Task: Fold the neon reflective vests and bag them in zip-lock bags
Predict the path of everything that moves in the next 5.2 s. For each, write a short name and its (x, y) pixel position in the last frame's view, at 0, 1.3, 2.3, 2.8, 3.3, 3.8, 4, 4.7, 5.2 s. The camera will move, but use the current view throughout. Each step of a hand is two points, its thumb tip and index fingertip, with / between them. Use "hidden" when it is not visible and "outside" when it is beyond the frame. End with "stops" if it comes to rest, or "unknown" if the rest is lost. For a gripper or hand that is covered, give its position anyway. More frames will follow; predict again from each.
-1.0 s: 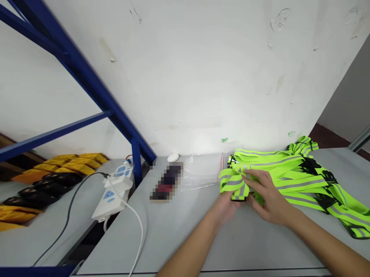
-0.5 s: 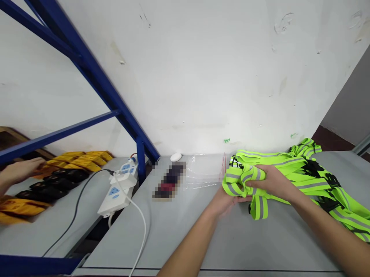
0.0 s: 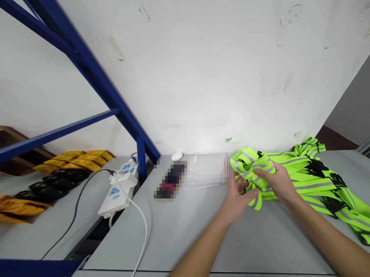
neon reflective vest: (251, 169) (256, 169) (255, 181) (254, 183) (263, 207) (266, 191) (264, 190) (267, 199) (263, 196)
clear zip-lock bag: (207, 170) (207, 170) (207, 170) (205, 171) (249, 169) (243, 160) (243, 158) (251, 170) (235, 183)
left hand: (259, 189)/(246, 167) (242, 187)/(246, 192) (237, 174)/(246, 163) (218, 163)/(219, 164) (254, 196)/(256, 196) (258, 185)/(261, 181) (258, 186)/(263, 182) (255, 182)/(261, 178) (250, 194)/(249, 179)
right hand: (255, 167)/(256, 163) (261, 177)/(265, 166) (251, 184)/(252, 168) (258, 185)/(254, 174) (275, 205)/(265, 208) (280, 193)/(265, 188) (277, 190)/(260, 184) (270, 205)/(263, 190) (274, 203)/(265, 188)

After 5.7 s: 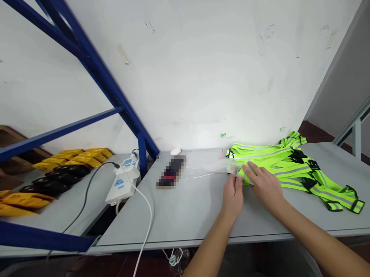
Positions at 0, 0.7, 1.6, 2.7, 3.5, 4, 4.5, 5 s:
neon reflective vest: (244, 175) (240, 178) (234, 178) (239, 186) (236, 190) (237, 179) stops
clear zip-lock bag: (221, 166) (220, 172) (216, 175) (225, 172) (222, 167) (231, 171) (234, 171) (234, 172)
left hand: (239, 176)/(242, 169) (230, 170)/(239, 167) (233, 175)/(239, 174) (236, 178)/(243, 171) (228, 175)/(240, 166) (238, 177)/(241, 167) (232, 184)/(230, 192) (233, 186)/(232, 189)
right hand: (255, 177)/(244, 167) (251, 182)/(241, 169) (238, 186)/(232, 178) (246, 189)/(236, 180) (247, 204)/(239, 200) (248, 186)/(238, 182) (253, 184)/(240, 181) (253, 187)/(240, 183)

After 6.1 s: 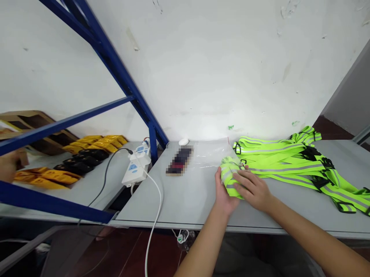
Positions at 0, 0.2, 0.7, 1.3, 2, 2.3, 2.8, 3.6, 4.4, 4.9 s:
neon reflective vest: (232, 177) (231, 172) (227, 173) (221, 180) (221, 177) (222, 179) (220, 181) (241, 183) (242, 184) (243, 187)
clear zip-lock bag: (230, 171) (229, 168) (225, 169) (221, 181) (222, 181) (222, 184) (220, 183) (241, 182) (242, 183) (242, 186)
left hand: (223, 165)/(242, 163) (225, 168)/(239, 165) (229, 171)/(241, 174) (227, 202)/(230, 184) (221, 194)/(226, 192) (213, 203)/(225, 198) (204, 177)/(211, 170) (231, 163)/(236, 162) (241, 175)/(238, 169) (238, 176)/(238, 172)
right hand: (237, 186)/(233, 187) (238, 182)/(233, 183) (234, 182)/(229, 176) (236, 196)/(238, 195) (235, 201)/(236, 202) (241, 198)/(241, 202) (233, 191)/(229, 182) (258, 160)/(256, 162) (259, 172)/(258, 170) (255, 176)/(255, 175)

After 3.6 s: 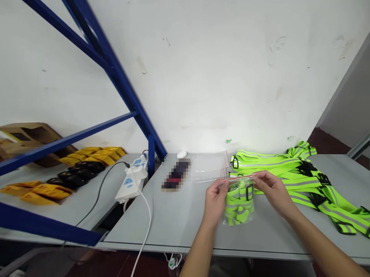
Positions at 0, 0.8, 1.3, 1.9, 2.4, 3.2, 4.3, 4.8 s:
neon reflective vest: (239, 202) (239, 203) (240, 207) (240, 208) (239, 209) (237, 214) (242, 212) (252, 203)
clear zip-lock bag: (239, 201) (239, 203) (239, 206) (240, 208) (239, 208) (236, 212) (242, 209) (252, 202)
left hand: (229, 180)/(233, 180) (238, 194)/(235, 187) (235, 195)/(235, 190) (230, 189)/(235, 190) (222, 193)/(225, 193) (229, 199)/(231, 199) (231, 180)/(234, 184) (249, 201)/(245, 183)
right hand: (255, 178)/(254, 179) (256, 191)/(255, 189) (252, 195)/(252, 194) (246, 197)/(246, 192) (244, 194)/(244, 192) (234, 200)/(238, 201) (248, 193)/(257, 200) (263, 198)/(260, 187)

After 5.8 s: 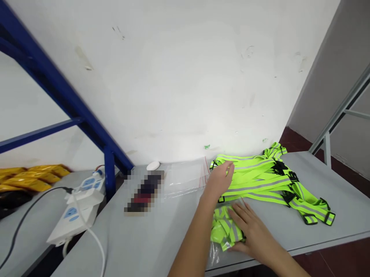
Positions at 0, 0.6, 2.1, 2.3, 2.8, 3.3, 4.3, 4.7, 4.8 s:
neon reflective vest: (227, 227) (259, 158) (229, 160) stops
clear zip-lock bag: (227, 229) (260, 158) (231, 159) stops
neon reflective vest: (263, 186) (264, 207) (282, 193) (283, 194) (286, 196) (288, 197) (287, 198) (285, 205) (284, 205)
left hand: (232, 169)/(233, 165) (246, 192)/(241, 179) (294, 176)/(300, 176) (293, 174)/(299, 175) (297, 175)/(302, 176) (297, 177)/(302, 178) (304, 192)/(311, 188) (305, 196)/(310, 190) (304, 196)/(308, 191)
right hand: (232, 250)/(228, 210) (259, 167)/(261, 156) (305, 186)/(307, 184) (306, 186)/(307, 184) (312, 183)/(312, 186) (310, 183)/(312, 187) (318, 172)/(317, 178) (322, 190)/(321, 193) (321, 193)/(320, 194)

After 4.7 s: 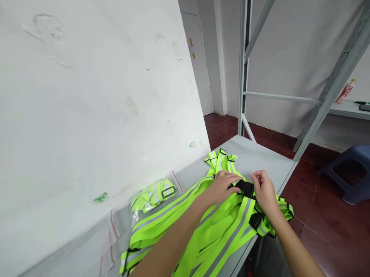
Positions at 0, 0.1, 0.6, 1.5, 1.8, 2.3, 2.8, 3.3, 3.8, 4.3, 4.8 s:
neon reflective vest: (224, 222) (224, 221) (216, 209) (217, 201) (220, 206) (223, 207) (221, 212) (221, 209) (221, 212) (223, 209) (217, 207)
left hand: (242, 190)/(245, 180) (243, 189)/(245, 180) (224, 156)/(223, 151) (201, 138)/(202, 139) (218, 143)/(219, 146) (245, 175)/(248, 177) (238, 180)/(240, 181) (225, 173)/(228, 162) (231, 174)/(229, 160) (238, 173)/(220, 157) (227, 159)/(223, 143)
right hand: (252, 175)/(253, 177) (253, 177)/(253, 177) (246, 172)/(244, 169) (281, 186)/(285, 188) (277, 182)/(282, 179) (277, 178)/(278, 180) (221, 155)/(227, 161) (236, 170)/(239, 169) (249, 173)/(250, 169) (232, 150)/(238, 151) (219, 148)/(224, 144)

